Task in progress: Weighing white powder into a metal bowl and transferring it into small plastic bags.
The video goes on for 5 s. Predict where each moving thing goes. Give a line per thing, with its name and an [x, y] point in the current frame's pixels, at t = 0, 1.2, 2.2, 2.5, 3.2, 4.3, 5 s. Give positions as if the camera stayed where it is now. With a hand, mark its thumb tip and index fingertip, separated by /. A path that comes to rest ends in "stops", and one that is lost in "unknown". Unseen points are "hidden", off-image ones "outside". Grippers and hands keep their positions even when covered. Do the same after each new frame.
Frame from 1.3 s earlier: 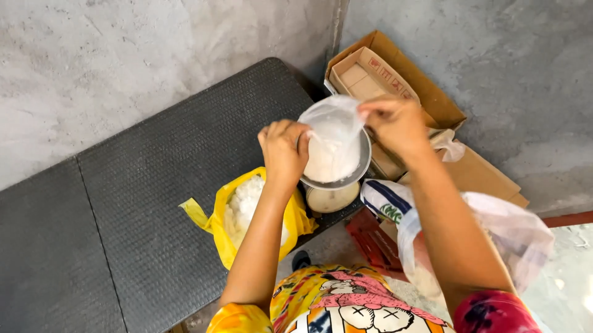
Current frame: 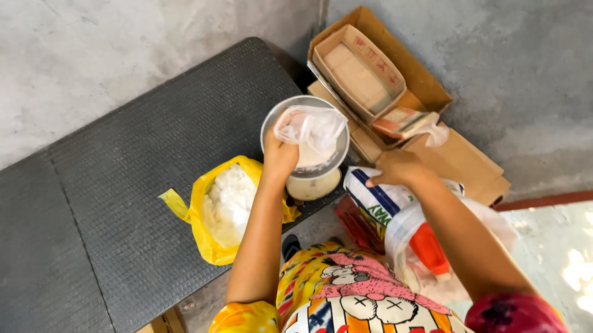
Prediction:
small clear plastic bag of white powder: [312, 139] [307, 136] [307, 144] [314, 141] [353, 103] [304, 141] [301, 147]
left hand: [299, 122]/[304, 115] [325, 119]/[338, 99] [313, 131]/[310, 126] [319, 133]/[315, 128] [333, 106]/[342, 97] [296, 119]/[300, 122] [297, 131]/[295, 131]
right hand: [370, 187]/[382, 175] [314, 130]/[314, 118] [325, 113]/[311, 104] [320, 111]/[308, 118] [316, 179]/[305, 184] [302, 136]/[303, 127] [304, 129]/[306, 126]

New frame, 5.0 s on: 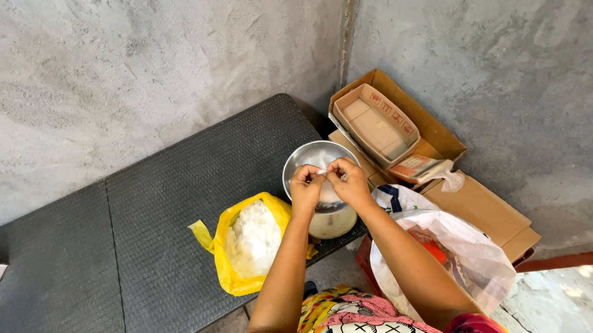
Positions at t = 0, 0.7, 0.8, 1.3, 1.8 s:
left hand: [322, 173]/[320, 173] [321, 169]/[323, 170] [322, 171]/[322, 170] [312, 187]/[309, 179] [318, 187]/[316, 184]
right hand: [328, 172]/[330, 169] [326, 169]/[328, 171] [329, 167]/[328, 170] [340, 181]/[342, 168] [345, 177]/[345, 174]

